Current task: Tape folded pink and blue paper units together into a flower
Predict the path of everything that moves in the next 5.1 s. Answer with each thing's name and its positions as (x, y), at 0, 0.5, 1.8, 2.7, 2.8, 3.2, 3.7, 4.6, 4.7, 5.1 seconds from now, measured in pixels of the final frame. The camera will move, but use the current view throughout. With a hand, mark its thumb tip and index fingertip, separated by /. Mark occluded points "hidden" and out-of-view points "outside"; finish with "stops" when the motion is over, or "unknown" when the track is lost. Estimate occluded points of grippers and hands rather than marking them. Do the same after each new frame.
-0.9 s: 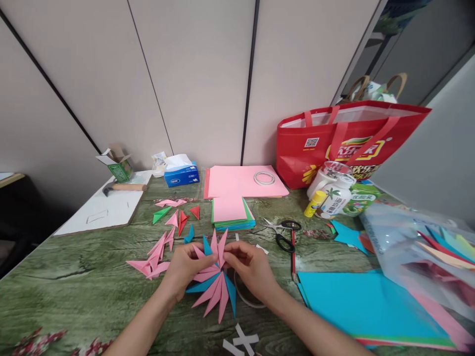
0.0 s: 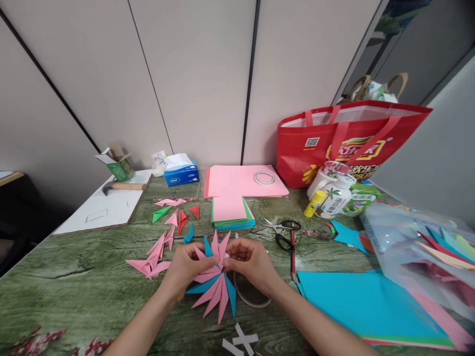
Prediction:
pink and blue paper flower: (218, 276) (220, 275) (236, 274) (226, 263) (227, 263) (227, 265) (226, 267) (224, 268) stops
left hand: (220, 256)/(205, 264) (223, 258)/(214, 263) (236, 255)/(227, 253) (225, 244)/(217, 248) (227, 245)/(218, 249) (226, 246)/(220, 250) (226, 248)/(220, 250) (222, 247)/(216, 248) stops
right hand: (222, 265)/(227, 255) (219, 269)/(224, 254) (233, 268)/(237, 258) (227, 243)/(222, 245) (227, 245)/(223, 247) (228, 246)/(232, 256) (228, 244)/(233, 257) (230, 243)/(228, 247) (231, 246)/(228, 249) (226, 250)/(225, 250)

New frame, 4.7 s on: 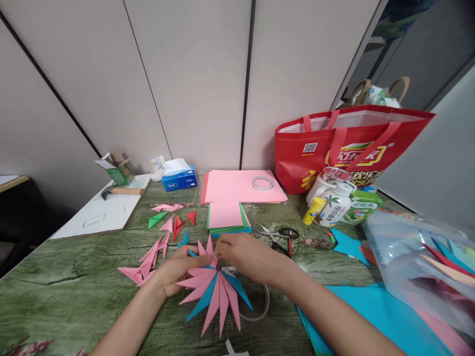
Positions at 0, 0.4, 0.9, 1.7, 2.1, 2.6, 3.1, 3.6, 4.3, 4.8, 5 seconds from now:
pink and blue paper flower: (215, 280) (215, 283) (216, 282) (198, 262) (183, 250) (202, 276) (208, 276) stops
folded pink paper unit: hidden hidden hidden hidden (202, 285) (214, 244) (213, 244) (210, 245) stops
left hand: (214, 259)/(211, 259) (215, 262)/(209, 260) (216, 261)/(208, 259) (192, 242)/(182, 243) (181, 235)/(181, 231) (203, 257)/(198, 257) (212, 257)/(201, 261) stops
right hand: (224, 257)/(221, 260) (219, 261)/(218, 260) (219, 250)/(220, 255) (257, 319)/(239, 317) (208, 297)/(203, 281) (213, 239)/(214, 244) (211, 247)/(213, 246) (208, 253)/(212, 249) (206, 256)/(212, 250) (207, 258)/(207, 247) (208, 258)/(208, 249)

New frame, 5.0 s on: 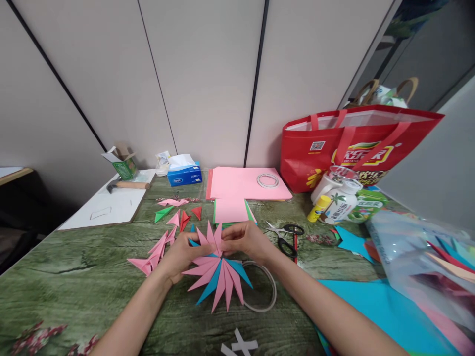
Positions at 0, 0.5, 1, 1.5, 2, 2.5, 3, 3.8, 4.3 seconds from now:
pink and blue paper flower: (219, 265) (219, 266) (218, 256) (219, 258) (220, 251) (219, 256) stops
left hand: (219, 250)/(212, 252) (220, 247)/(214, 251) (218, 243)/(211, 248) (219, 246)/(216, 248) (218, 236)/(212, 244) (219, 240)/(215, 245) (219, 245)/(215, 249) (219, 240)/(213, 247) (218, 241)/(212, 248)
right hand: (219, 250)/(217, 242) (218, 250)/(220, 245) (216, 245)/(219, 242) stops

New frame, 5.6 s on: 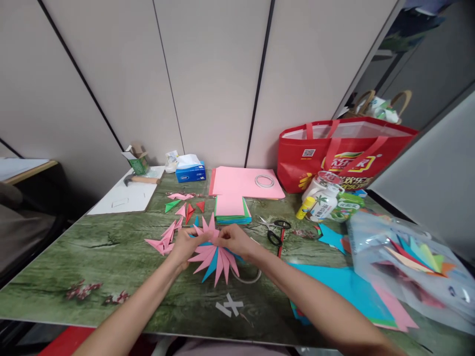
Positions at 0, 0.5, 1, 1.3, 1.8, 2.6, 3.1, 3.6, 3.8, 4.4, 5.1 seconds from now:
pink and blue paper flower: (215, 250) (211, 247) (206, 244) (212, 249) (208, 253) stops
folded pink paper unit: (212, 224) (204, 227) (203, 227) (213, 230) hidden hidden hidden hidden hidden hidden hidden
white tape roll: (246, 267) (246, 267) (245, 264) (257, 242) (232, 216) (207, 228) (197, 224) (200, 225) (202, 222) (221, 222) (210, 213)
bunch of white tape backing scraps: (230, 306) (230, 306) (230, 306) (230, 306) (230, 306) (230, 306) (230, 306) (252, 302) outside hidden hidden
left hand: (216, 234)/(208, 240) (203, 231)/(202, 234) (203, 231)/(201, 233) (209, 233)/(208, 228) (228, 228)/(234, 217) (209, 245)/(213, 241) (202, 237)/(202, 234) (205, 240)/(205, 235) (210, 238)/(210, 235) (217, 229)/(223, 227) (205, 211)/(211, 230)
right hand: (209, 241)/(222, 247) (206, 244)/(218, 244) (252, 251)/(244, 247) (265, 232)/(257, 232) (243, 212)/(236, 212) (235, 245)/(229, 244) (226, 275)/(217, 258) (245, 340)/(233, 336) outside (304, 342)/(293, 347) (284, 225)/(277, 222)

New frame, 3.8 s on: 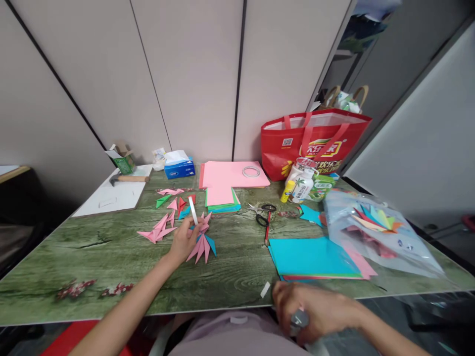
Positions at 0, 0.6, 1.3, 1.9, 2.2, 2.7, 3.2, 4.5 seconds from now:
white tape roll: (193, 211) (211, 205) (198, 196) (199, 188) (208, 193) (223, 201) (210, 190) (221, 206)
black-handled scissors: (260, 213) (260, 213) (258, 213) (234, 180) (229, 206) (238, 204) (223, 227) (244, 211)
left hand: (201, 226)/(201, 223) (208, 213)/(213, 213) (195, 199)/(202, 217) (203, 196)/(200, 201) (211, 208)/(207, 210) (217, 215)/(216, 220) (203, 203)/(205, 211) (221, 223)/(224, 215)
right hand: (297, 352)/(285, 343) (288, 299)/(280, 305) (270, 209)/(263, 208) (243, 181)/(235, 182) (223, 208)/(224, 202) (232, 202)/(237, 201) (219, 228)/(214, 234) (231, 207)/(236, 208)

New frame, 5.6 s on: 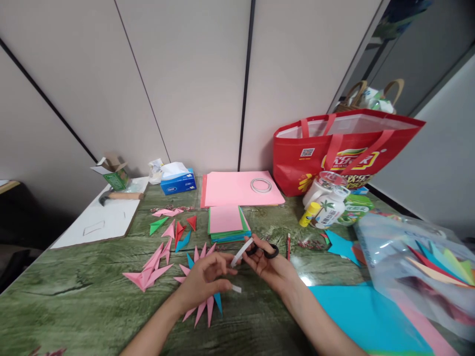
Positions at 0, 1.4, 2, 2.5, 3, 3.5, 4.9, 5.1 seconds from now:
white tape roll: (242, 251) (228, 239) (230, 244) (235, 257) (235, 264) (237, 250) (235, 251) (235, 258)
black-handled scissors: (263, 250) (242, 281) (246, 285) (260, 253) (256, 256) (260, 251) (251, 269) (258, 255)
short piece of white tape: (236, 289) (227, 278) (228, 280) (232, 281) (235, 293) (216, 265) (220, 262) (220, 261)
short piece of white tape: hidden hidden (219, 264) (221, 261) (224, 240) hidden hidden hidden
left hand: (232, 287)/(227, 273) (220, 279)/(219, 262) (224, 283)/(221, 267) (229, 281)/(222, 267) (228, 291)/(225, 244) (208, 263)/(209, 225) (213, 261)/(209, 225) (213, 261)/(210, 226)
right hand: (254, 238)/(253, 237) (244, 284)/(230, 296) (243, 288)/(237, 297) (242, 250)/(249, 251) (245, 248)/(252, 249) (252, 237)/(252, 242) (240, 282)/(240, 276) (242, 252)/(249, 252)

